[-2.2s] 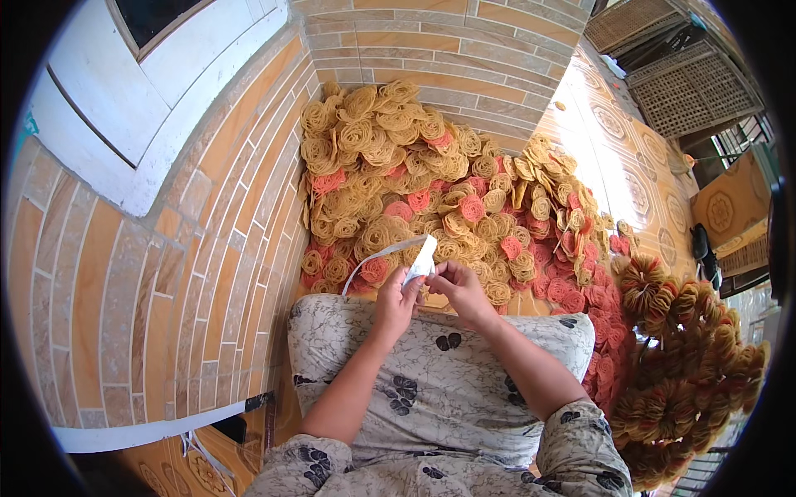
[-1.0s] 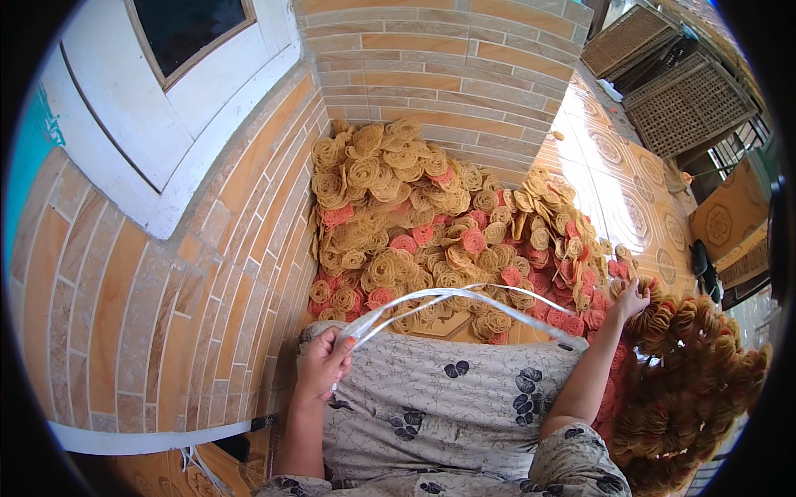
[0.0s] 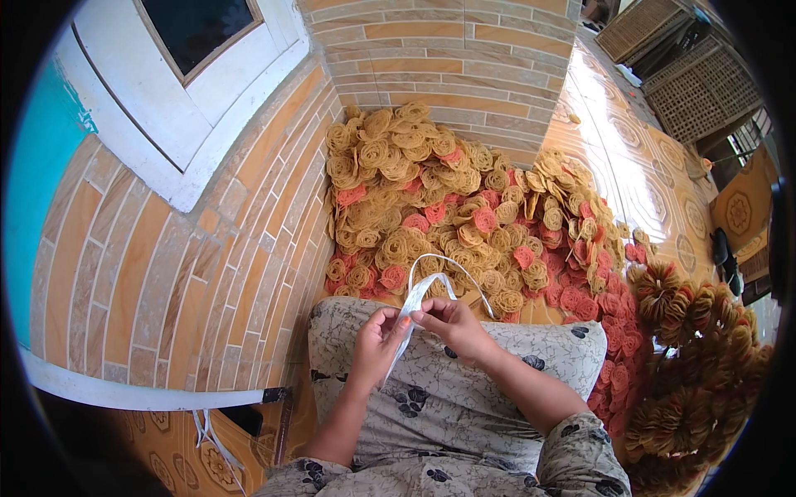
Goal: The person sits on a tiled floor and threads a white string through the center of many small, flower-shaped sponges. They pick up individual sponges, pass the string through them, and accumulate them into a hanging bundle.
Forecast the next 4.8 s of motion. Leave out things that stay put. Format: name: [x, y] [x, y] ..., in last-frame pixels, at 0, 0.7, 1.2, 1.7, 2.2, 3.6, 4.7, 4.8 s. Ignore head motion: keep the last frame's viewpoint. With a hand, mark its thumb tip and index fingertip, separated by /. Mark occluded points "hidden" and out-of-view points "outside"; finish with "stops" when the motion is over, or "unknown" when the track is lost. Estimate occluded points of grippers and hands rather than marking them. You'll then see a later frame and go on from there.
bunch of white plastic strings: [417, 294] [414, 293] [453, 295] [402, 319] [415, 306] [454, 304] [413, 299] [430, 292]
left hand: [406, 321]/[405, 317] [414, 316]/[407, 312] [424, 333]/[420, 338] [373, 332]/[371, 334] [400, 330]/[398, 328] [364, 341]/[361, 345] [395, 305]/[392, 292] [418, 285]/[412, 267]
right hand: [415, 318]/[412, 317] [417, 315]/[416, 315] [469, 262]/[463, 259] [553, 220]/[550, 222] [407, 323]/[406, 327] [575, 219]/[572, 215] [424, 305]/[415, 310] [445, 283]/[435, 294]

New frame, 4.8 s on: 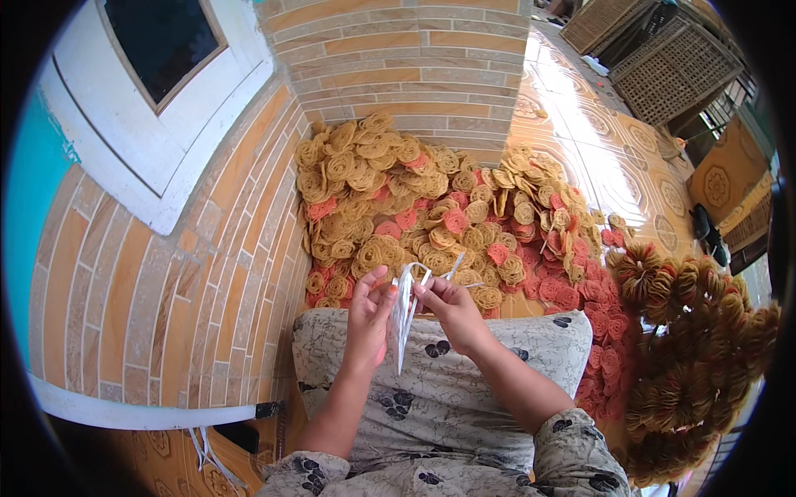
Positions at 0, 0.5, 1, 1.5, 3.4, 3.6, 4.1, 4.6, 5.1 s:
bunch of white plastic strings: [405, 296] [471, 231] [498, 216] [498, 243] [604, 261] stops
single white string: hidden hidden hidden hidden [344, 389] [341, 412] [423, 282] [421, 263] [424, 265]
thin threading needle: hidden hidden hidden hidden [543, 219] [494, 241] [453, 263] [448, 263] [437, 269]
left hand: [391, 289]/[385, 272] [491, 182]/[493, 181] [526, 191]/[516, 173] [522, 220]/[513, 205] [358, 299]/[348, 298] [384, 275]/[383, 274] [429, 281]/[430, 279] [426, 263]/[428, 264] [425, 264]/[428, 266]
right hand: [418, 285]/[409, 297] [521, 222]/[511, 226] [552, 216]/[538, 215] [535, 219]/[527, 223] [542, 223]/[543, 224] [493, 242]/[491, 243] [439, 271]/[444, 276] [439, 268]/[435, 267] [433, 276]/[431, 275]

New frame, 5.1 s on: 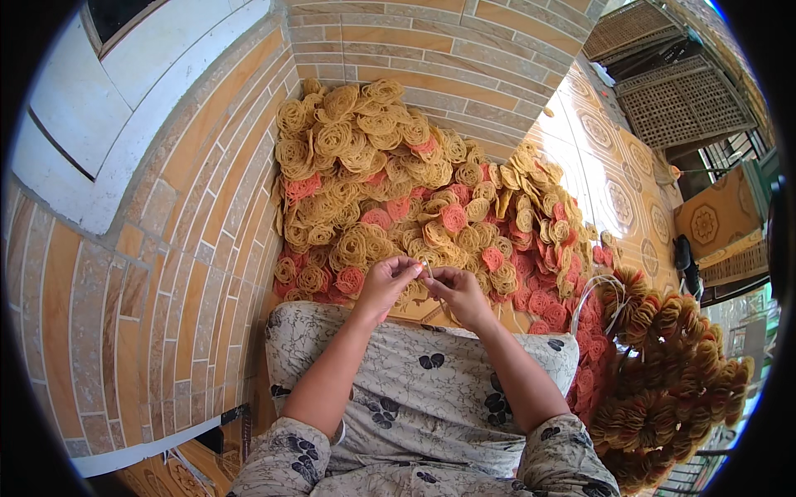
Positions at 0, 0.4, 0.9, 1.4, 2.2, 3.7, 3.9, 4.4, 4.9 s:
single white string: [417, 266] [416, 266] [416, 268] [413, 273] [416, 293] [378, 324] stops
thin threading needle: [430, 272] [430, 272] [429, 273] [428, 274] [426, 293] [420, 257] [420, 257] [419, 256] [420, 243]
stack of yellow flower sponges: hidden hidden hidden hidden hidden [437, 229] [436, 229] [435, 228] [404, 264]
left hand: [418, 265]/[421, 267] [417, 267]/[421, 268] [418, 268]/[420, 269] [424, 272]/[421, 268] [421, 294]/[414, 288] [413, 275]/[412, 280] [413, 274]/[413, 279] [413, 272]/[413, 277] [408, 270]/[409, 272]
right hand: [426, 281]/[422, 277] [425, 282]/[424, 278] [427, 283]/[427, 277] [427, 284]/[428, 276] [429, 305]/[425, 303] [454, 229]/[450, 232] [454, 231]/[451, 232] [450, 231]/[449, 231] [449, 236]/[453, 231]

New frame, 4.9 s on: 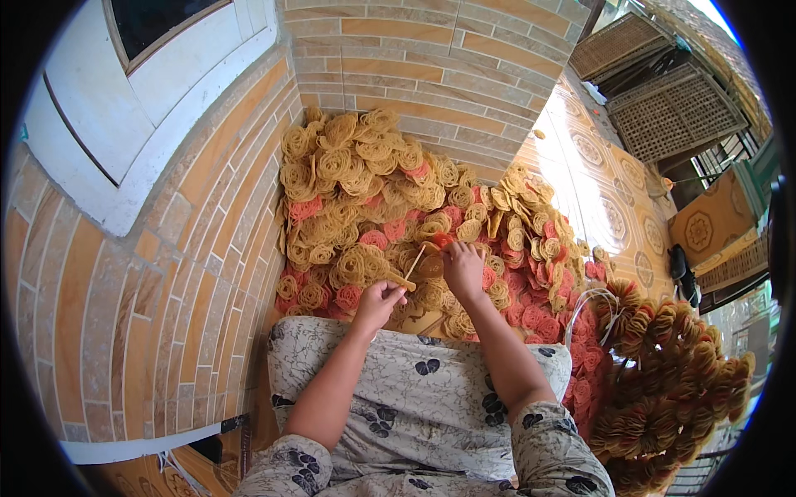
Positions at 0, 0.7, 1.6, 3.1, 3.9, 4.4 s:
thin threading needle: [415, 262] [423, 269] stops
stack of yellow flower sponges: [400, 282] [407, 289] [412, 289] [413, 288] stops
right hand: [443, 256]/[447, 251] [469, 264]/[478, 254] [460, 251]/[459, 251] [449, 254]/[450, 258] stops

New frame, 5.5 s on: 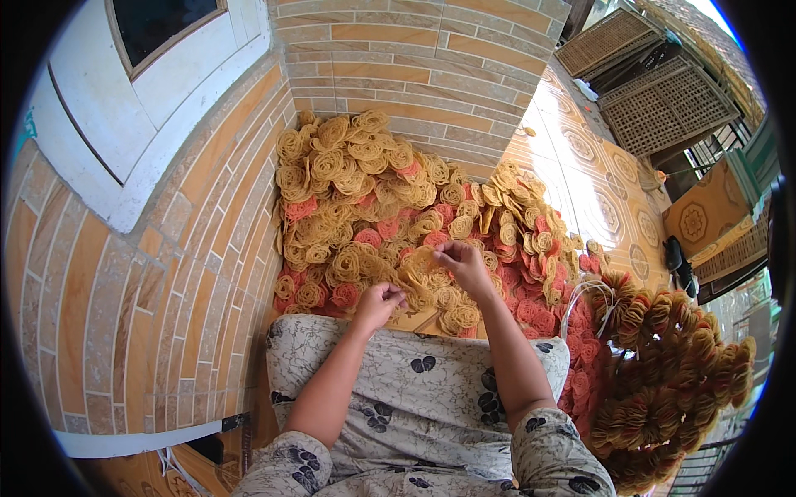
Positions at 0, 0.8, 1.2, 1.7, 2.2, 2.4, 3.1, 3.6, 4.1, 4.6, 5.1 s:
single white string: hidden [368, 337] [366, 336] [367, 337] [366, 336] [366, 336] [366, 336] hidden hidden hidden [403, 421]
thin threading needle: [420, 270] [417, 266] [411, 259] [413, 263] [409, 258] [410, 257] [413, 264] [421, 262] [421, 267] [426, 259] [451, 351]
stack of yellow flower sponges: [410, 282] [406, 278] [403, 277] [402, 281] [398, 276] [398, 275] [404, 275] [410, 276] [414, 279] [416, 270] [435, 375]
left hand: [403, 292]/[402, 295] [396, 293]/[396, 294] [393, 289]/[393, 291] [394, 295]/[393, 296] [391, 290]/[391, 293] [392, 290]/[392, 291] [394, 288]/[394, 290] [400, 293]/[399, 295] [402, 294]/[401, 296] [404, 291]/[404, 291] [447, 384]/[441, 341]
right hand: [436, 250]/[436, 253] [430, 253]/[434, 253] [426, 266]/[412, 256] [424, 260]/[427, 259] [426, 259]/[428, 247] [433, 246]/[433, 246] [430, 255]/[430, 251] [446, 271]/[445, 262] [443, 248]/[446, 250] [432, 252]/[433, 257] [452, 352]/[457, 350]

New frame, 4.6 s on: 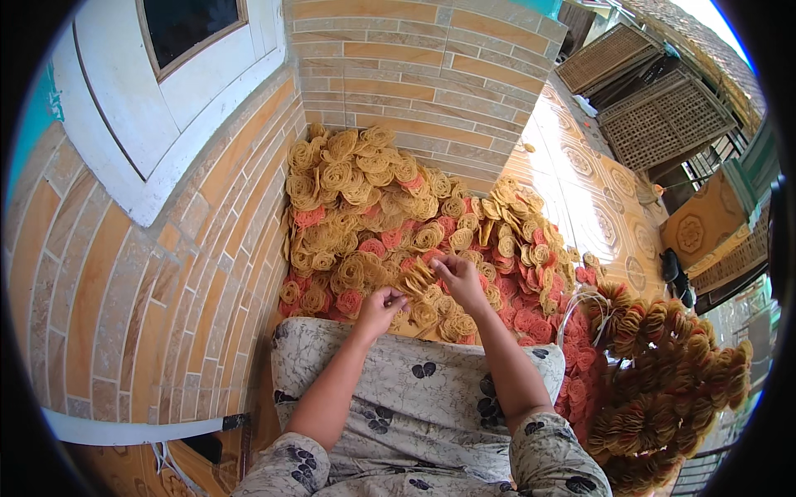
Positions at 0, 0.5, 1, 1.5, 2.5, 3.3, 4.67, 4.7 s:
single white string: hidden [404, 420] [392, 367] [397, 365] [389, 376] [395, 376] [403, 371] [403, 371]
thin threading needle: [428, 268] [451, 352] [460, 271] [459, 273] [440, 281] [454, 276] [417, 270] [417, 270]
stack of yellow flower sponges: [418, 278] [435, 375] [440, 286] [440, 293] [420, 298] hidden hidden hidden
left hand: [406, 299]/[406, 299] [446, 384]/[442, 344] [455, 297]/[438, 266] [445, 305]/[429, 269] [430, 304]/[424, 292] [431, 302]/[431, 299] [408, 290]/[411, 293] [408, 290]/[411, 293]
right hand: [433, 262]/[434, 266] [452, 352]/[456, 351] [459, 267]/[458, 273] [456, 269]/[456, 272] [439, 277]/[438, 280] [463, 264]/[461, 269] [436, 254]/[439, 256] [436, 255]/[439, 256]

